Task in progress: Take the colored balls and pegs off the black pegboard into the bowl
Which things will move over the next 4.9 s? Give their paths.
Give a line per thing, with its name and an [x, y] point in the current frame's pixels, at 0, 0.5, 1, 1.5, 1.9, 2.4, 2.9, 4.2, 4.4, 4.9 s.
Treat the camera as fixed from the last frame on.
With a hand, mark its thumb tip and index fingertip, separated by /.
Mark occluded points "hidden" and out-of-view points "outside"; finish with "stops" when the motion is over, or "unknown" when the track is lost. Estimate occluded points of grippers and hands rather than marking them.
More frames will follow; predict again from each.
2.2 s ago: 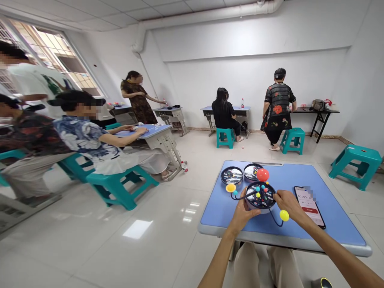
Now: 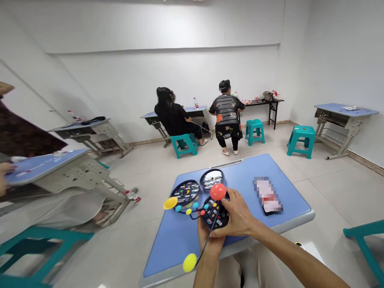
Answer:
round black pegboard: [216, 212] [218, 207] [226, 210] [230, 205] [231, 203] [232, 201] [236, 204] stops
clear plastic bowl: [215, 228] [218, 224] [187, 236] [192, 226] stops
red ball half: [218, 190] [225, 180] [230, 185] [231, 185] [234, 183] [234, 183] [234, 185] [230, 190] stops
red ball half: [218, 196] [226, 186] [231, 190] [232, 190] [235, 188] [234, 188] [234, 190] [230, 194] stops
large yellow ball: [190, 262] [200, 245] [204, 245] [201, 234] [202, 226] [199, 222] [197, 229] stops
left hand: [205, 211]/[212, 202] [199, 211]/[216, 200] [164, 233]/[178, 227] [167, 233]/[177, 237] [169, 232]/[172, 230] [182, 239]/[173, 234] [219, 254]/[216, 242] [231, 197]/[229, 191] [232, 197]/[236, 197] [233, 197]/[236, 197]
right hand: [212, 239]/[215, 201] [218, 226]/[216, 200] [225, 225]/[226, 202] [229, 218]/[231, 197] [227, 215]/[234, 194] [225, 214]/[237, 192] [238, 206]/[241, 188] [232, 195]/[231, 192] stops

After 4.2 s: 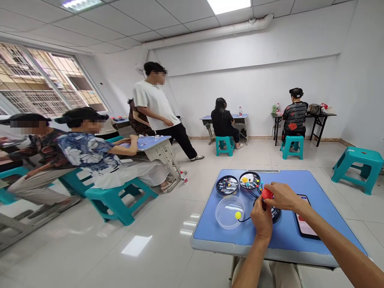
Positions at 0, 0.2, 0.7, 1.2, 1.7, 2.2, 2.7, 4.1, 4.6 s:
red ball half: [267, 193] [267, 191] [268, 192] [268, 192] [267, 192] [269, 191] [269, 192] [226, 208] [227, 207]
red ball half: [267, 197] [267, 195] [267, 196] [268, 197] [267, 196] [268, 195] [269, 197] [226, 212] [226, 212]
left hand: [267, 200]/[265, 194] [267, 200]/[271, 202] [268, 200]/[271, 202] [268, 200]/[271, 204] [267, 201]/[271, 204] [268, 201]/[272, 203] [269, 199]/[272, 202] [259, 268]/[262, 251] [228, 225]/[214, 210]
right hand: [268, 198]/[268, 195] [268, 197]/[268, 195] [268, 196]/[270, 194] [271, 197]/[267, 194] [271, 196]/[270, 195] [270, 198]/[270, 197] [271, 198]/[268, 196] [230, 214]/[225, 205] [225, 220]/[229, 211]

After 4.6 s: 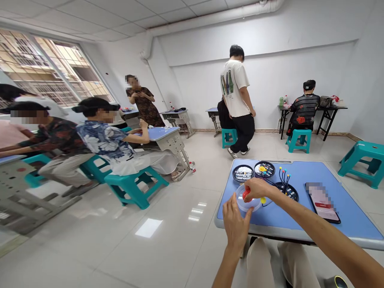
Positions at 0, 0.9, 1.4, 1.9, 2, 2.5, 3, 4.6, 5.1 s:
red ball half: [245, 195] [242, 195] [242, 195] [240, 193] [241, 194] [242, 197] [239, 189] hidden [246, 202]
left hand: [249, 206]/[236, 193] [250, 197]/[244, 186] [248, 198]/[247, 189] [247, 195]/[245, 188] [247, 196]/[244, 187] [247, 199]/[244, 200] [246, 190]/[244, 182] [247, 199]/[247, 203] [285, 205]/[285, 198]
right hand: [246, 202]/[248, 194] [244, 197]/[247, 196] [245, 197]/[247, 197] [243, 196]/[251, 193] [244, 195]/[251, 193] [244, 200]/[250, 198] [242, 191]/[244, 190] unknown

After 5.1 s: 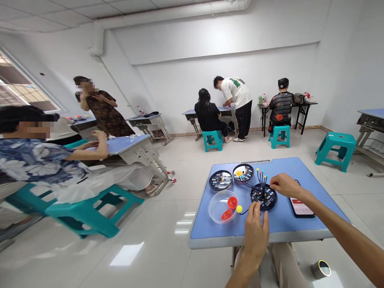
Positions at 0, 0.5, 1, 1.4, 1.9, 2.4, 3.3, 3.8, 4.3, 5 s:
short curved black peg: hidden hidden hidden hidden [263, 184] [263, 192] [212, 210] [239, 214] [243, 205] [224, 213]
small teal ball: hidden hidden hidden hidden hidden hidden hidden [235, 205] [239, 198] [226, 207]
left hand: [263, 212]/[263, 204] [263, 202]/[263, 193] [265, 191]/[260, 185] [263, 190]/[264, 188] [262, 190]/[264, 188] [262, 202]/[263, 190] [202, 216]/[204, 214] [214, 221]/[217, 220] [216, 210]/[222, 210] [226, 215]/[227, 223]
right hand: [274, 186]/[275, 192] [274, 191]/[274, 197] [274, 180]/[273, 184] [270, 183]/[262, 181] [264, 176]/[265, 182] [266, 196]/[265, 205] [218, 202]/[221, 214] [228, 210]/[235, 220] [227, 203]/[236, 213] [226, 210]/[229, 217]

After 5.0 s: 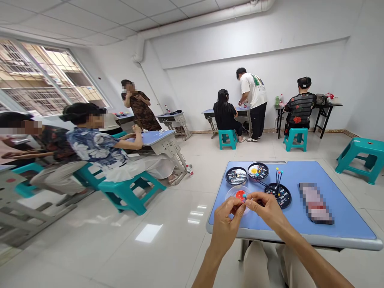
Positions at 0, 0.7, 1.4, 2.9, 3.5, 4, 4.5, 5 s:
short curved black peg: [243, 202] [240, 200] [233, 204] hidden hidden hidden hidden hidden
curved black peg: hidden hidden hidden [245, 194] [239, 186] [259, 173] [243, 186] [240, 185]
left hand: [245, 204]/[245, 211] [244, 201]/[242, 209] [234, 203]/[233, 209] [245, 193]/[248, 197] [239, 188]/[240, 186] [217, 188]/[220, 189] [242, 191]/[242, 188] [239, 188]/[242, 189]
right hand: [245, 199]/[247, 207] [238, 197]/[239, 201] [249, 180]/[248, 186] [248, 192]/[244, 193] [241, 185]/[244, 188] [256, 174]/[260, 181] [244, 184]/[250, 191] [239, 185]/[243, 190]

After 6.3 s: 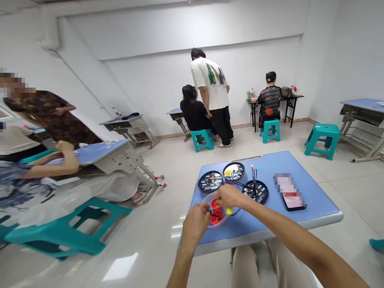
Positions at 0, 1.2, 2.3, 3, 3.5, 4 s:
large yellow ball: [229, 210] [224, 196] hidden hidden hidden hidden
left hand: [204, 212]/[209, 209] [233, 214]/[239, 218] [232, 212]/[226, 203] [256, 182]/[256, 179] [257, 178]/[259, 180] [257, 177]/[260, 176]
right hand: [220, 202]/[221, 206] [225, 201]/[220, 202] [256, 164]/[253, 166] [258, 171]/[258, 174] [261, 174]/[261, 178] [260, 170]/[259, 173]

